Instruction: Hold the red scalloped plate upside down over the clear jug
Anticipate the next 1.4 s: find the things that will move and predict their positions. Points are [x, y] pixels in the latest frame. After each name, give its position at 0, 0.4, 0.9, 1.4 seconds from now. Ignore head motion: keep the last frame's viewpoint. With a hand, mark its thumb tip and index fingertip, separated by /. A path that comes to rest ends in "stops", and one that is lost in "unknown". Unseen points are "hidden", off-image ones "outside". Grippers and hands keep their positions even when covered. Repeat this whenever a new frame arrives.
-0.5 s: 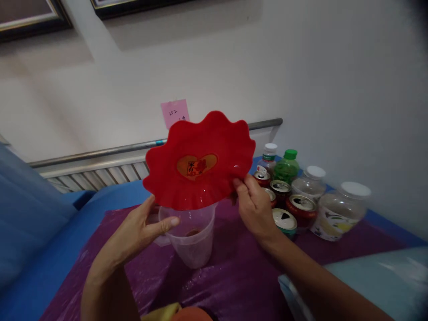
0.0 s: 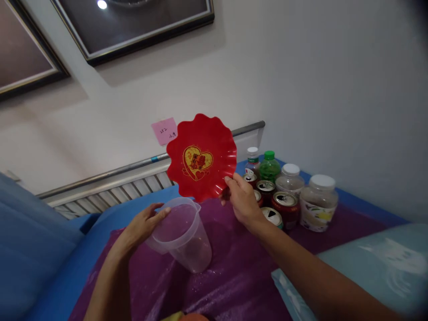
red scalloped plate: [201, 158] [197, 169] [207, 205] [211, 227]
clear plastic jug: [184, 236] [183, 242] [147, 287] [175, 268]
left hand: [169, 205]/[165, 204] [152, 248]/[155, 244] [102, 295]/[109, 283] [136, 271]/[135, 265]
right hand: [223, 177]/[227, 183] [217, 189]/[221, 189] [221, 207]/[219, 209] [221, 225]/[222, 227]

